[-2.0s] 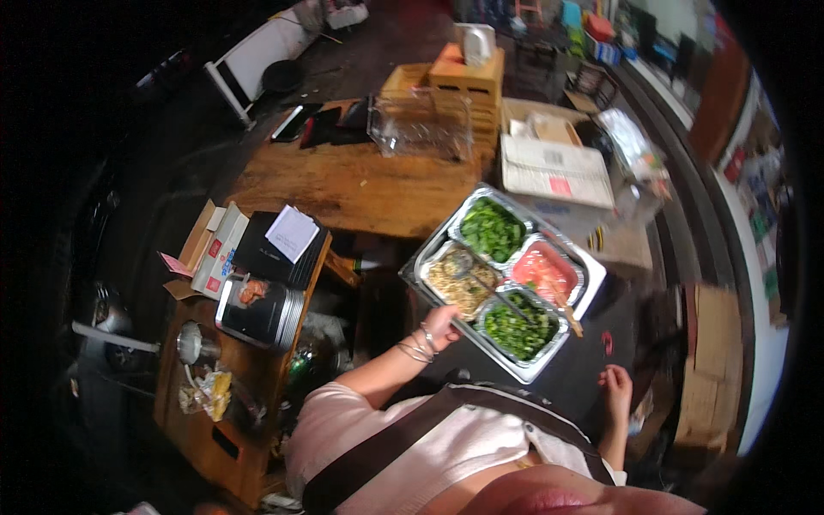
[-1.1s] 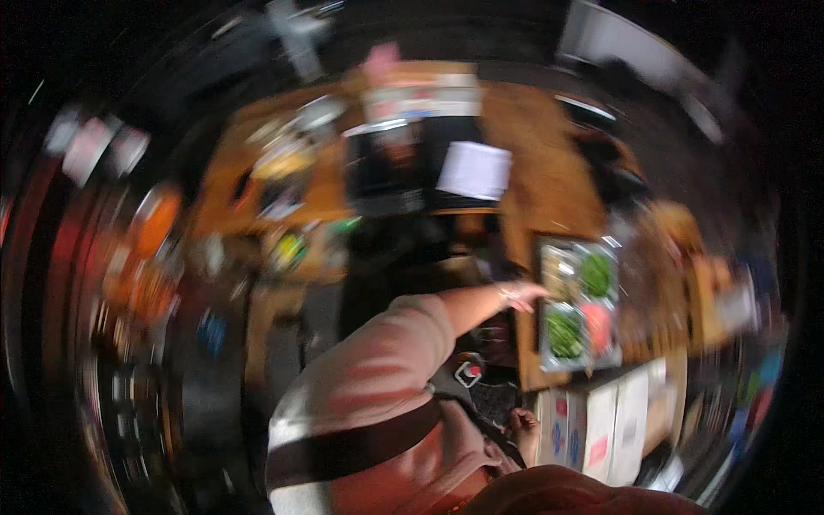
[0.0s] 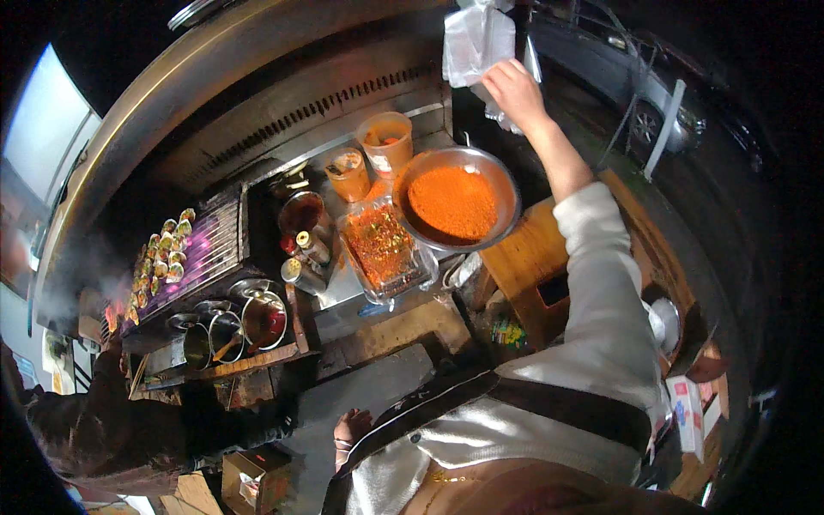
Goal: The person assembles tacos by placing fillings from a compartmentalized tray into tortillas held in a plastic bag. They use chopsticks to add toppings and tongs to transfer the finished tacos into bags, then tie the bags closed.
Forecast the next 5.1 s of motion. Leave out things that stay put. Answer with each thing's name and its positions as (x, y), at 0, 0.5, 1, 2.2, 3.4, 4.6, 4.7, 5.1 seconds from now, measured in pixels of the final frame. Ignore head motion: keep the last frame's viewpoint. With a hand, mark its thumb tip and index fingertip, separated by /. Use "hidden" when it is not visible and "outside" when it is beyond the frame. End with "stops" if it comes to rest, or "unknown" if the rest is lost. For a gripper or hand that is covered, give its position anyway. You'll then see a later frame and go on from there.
clear plastic bag: (478, 46) (457, 93) (296, 260) (216, 374) (168, 399) (165, 397) (168, 393) (186, 360)
left hand: (352, 411)/(358, 410) (400, 290)/(403, 278) (275, 281)/(290, 281) (203, 384)/(207, 368) (126, 421)/(151, 406) (157, 399)/(154, 387) (159, 381)/(160, 370) (152, 373)/(158, 361)
right hand: (485, 80)/(491, 79) (459, 163)/(468, 155) (343, 237)/(333, 207) (202, 311)/(208, 331) (226, 489)/(207, 501) (178, 353)/(156, 356) (185, 362)/(164, 367) (209, 378)/(192, 379)

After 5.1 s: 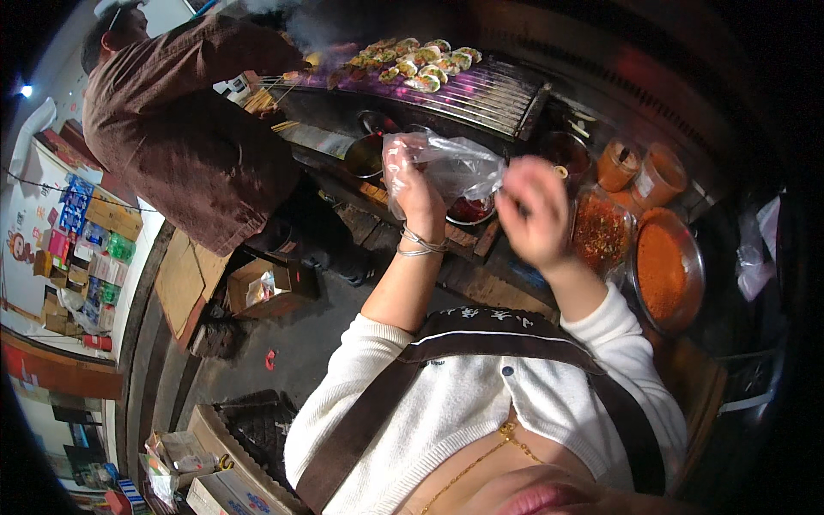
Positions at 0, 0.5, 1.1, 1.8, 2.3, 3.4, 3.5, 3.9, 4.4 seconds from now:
clear plastic bag: (444, 167) (417, 159) (417, 161) (435, 167) (460, 180) (368, 158) (359, 155) (322, 129) (369, 130)
yellow filled taco: hidden hidden hidden hidden hidden (282, 58) (282, 58) (282, 58) (338, 112)
left hand: (395, 145)/(411, 142) (404, 166)/(403, 147) (391, 192)/(384, 150) (357, 196)/(408, 144) (456, 188)/(447, 159) (334, 163)/(343, 150) (329, 159)/(335, 151) (303, 128)/(304, 124) (344, 118)/(342, 108)
right hand: (500, 202)/(498, 189) (434, 176)/(421, 156) (451, 125)/(438, 108) (469, 162)/(451, 131) (472, 170)/(482, 146) (397, 128)/(381, 127) (388, 123)/(367, 128) (348, 99)/(337, 110) (384, 123)/(392, 110)

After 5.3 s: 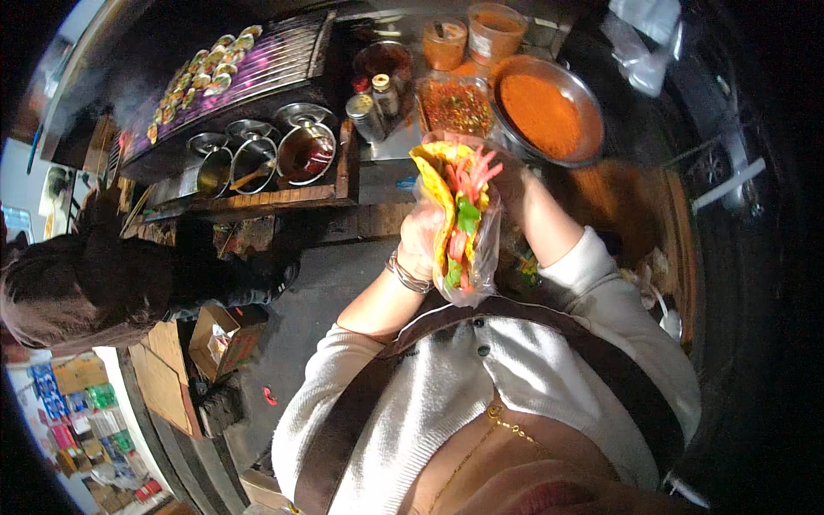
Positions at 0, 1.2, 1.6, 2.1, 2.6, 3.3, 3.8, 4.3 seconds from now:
clear plastic bag: (463, 238) (533, 221) (599, 303) (614, 298) (584, 310) (617, 287) hidden hidden
yellow filled taco: (455, 210) (535, 223) (622, 312) (638, 304) (609, 314) (638, 287) hidden hidden
clear plastic bag: hidden hidden hidden hidden hidden hidden (634, 7) (646, 26)
left hand: (429, 214)/(467, 163) (513, 211)/(525, 203) (584, 298)/(593, 287) (613, 283)/(617, 281) (587, 307)/(588, 311) (590, 310)/(607, 305) (505, 237)/(508, 217) (485, 176)/(484, 160)
right hand: (444, 142)/(425, 141) (524, 243)/(549, 218) (608, 310)/(612, 295) (609, 320)/(617, 312) (589, 325)/(582, 317) (607, 304)/(612, 302) (632, 43)/(637, 36) (629, 62)/(637, 67)

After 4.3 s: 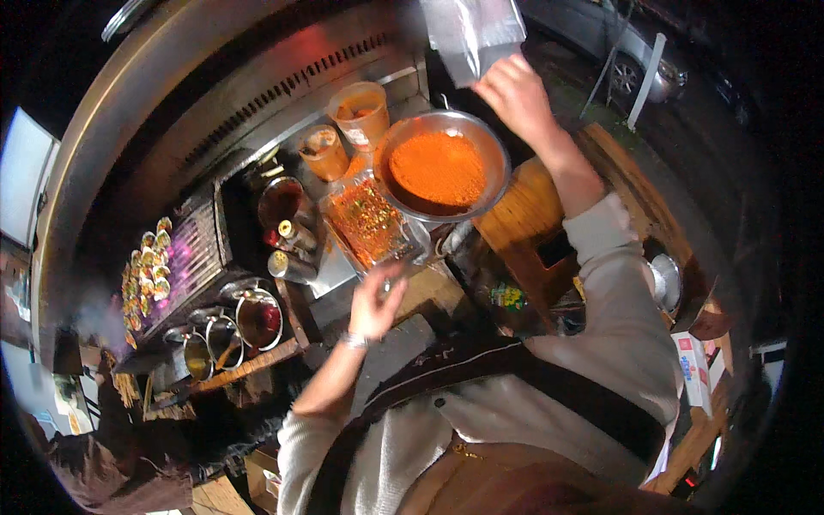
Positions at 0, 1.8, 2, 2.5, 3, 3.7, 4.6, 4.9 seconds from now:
clear plastic bag: (474, 39) (263, 443) (264, 464) (224, 446) (206, 397) (186, 439) (188, 418) (187, 387)
left hand: (403, 285)/(396, 270) (245, 442)/(247, 439) (232, 484)/(254, 470) (204, 476)/(196, 452) (192, 396)/(192, 396) (193, 430)/(175, 434) (183, 438)/(175, 416) (178, 399)/(175, 384)
right hand: (477, 91)/(488, 90) (223, 395)/(245, 412) (238, 417)/(245, 426) (263, 396)/(257, 392) (263, 406)/(245, 409) (173, 424)/(161, 412) (180, 392)/(175, 385) (184, 350)/(184, 354)

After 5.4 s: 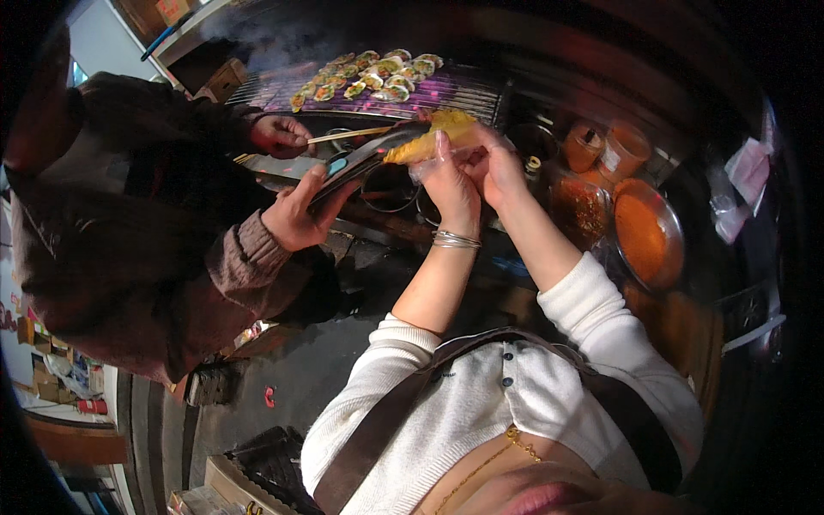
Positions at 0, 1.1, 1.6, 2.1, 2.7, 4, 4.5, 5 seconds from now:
clear plastic bag: (451, 145) (562, 256) (557, 341) (558, 337) (559, 246) (659, 462) (655, 452) (640, 419)
yellow filled taco: (431, 136) (582, 224) (595, 313) (595, 313) (573, 259) (667, 482) (665, 461) (657, 415)
left hand: (437, 137)/(427, 128) (538, 223)/(550, 189) (551, 300)/(580, 280) (555, 310)/(580, 286) (549, 252)/(559, 240) (665, 453)/(671, 451) (647, 443)/(653, 439) (627, 427)/(628, 429)
right hand: (476, 126)/(466, 123) (586, 256)/(584, 233) (562, 255)/(529, 257) (572, 250)/(561, 242) (587, 282)/(593, 248) (652, 471)/(663, 459) (640, 470)/(648, 467) (624, 449)/(624, 442)

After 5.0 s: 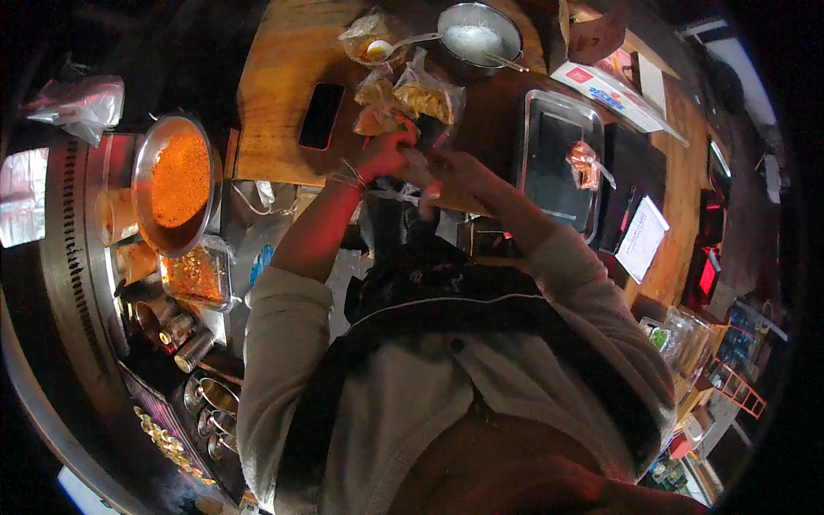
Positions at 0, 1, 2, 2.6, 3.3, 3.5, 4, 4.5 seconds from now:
clear plastic bag: (397, 135) (425, 126) (426, 123) (414, 115) (426, 125) (429, 121) (421, 121) hidden
yellow filled taco: (384, 122) (425, 126) (427, 123) (414, 115) (428, 126) (431, 122) (424, 122) hidden
left hand: (407, 156)/(412, 148) (406, 135)/(407, 116) (414, 112)/(410, 106) (386, 128)/(391, 112) (414, 135)/(423, 112) (415, 134)/(425, 115) (410, 136)/(418, 124) (419, 137)/(425, 115)
right hand: (435, 169)/(428, 162) (451, 129)/(446, 131) (439, 137)/(442, 130) (451, 138)/(448, 148) (424, 152)/(423, 156) (428, 143)/(426, 143) (443, 127)/(441, 116) (444, 106)/(438, 104)

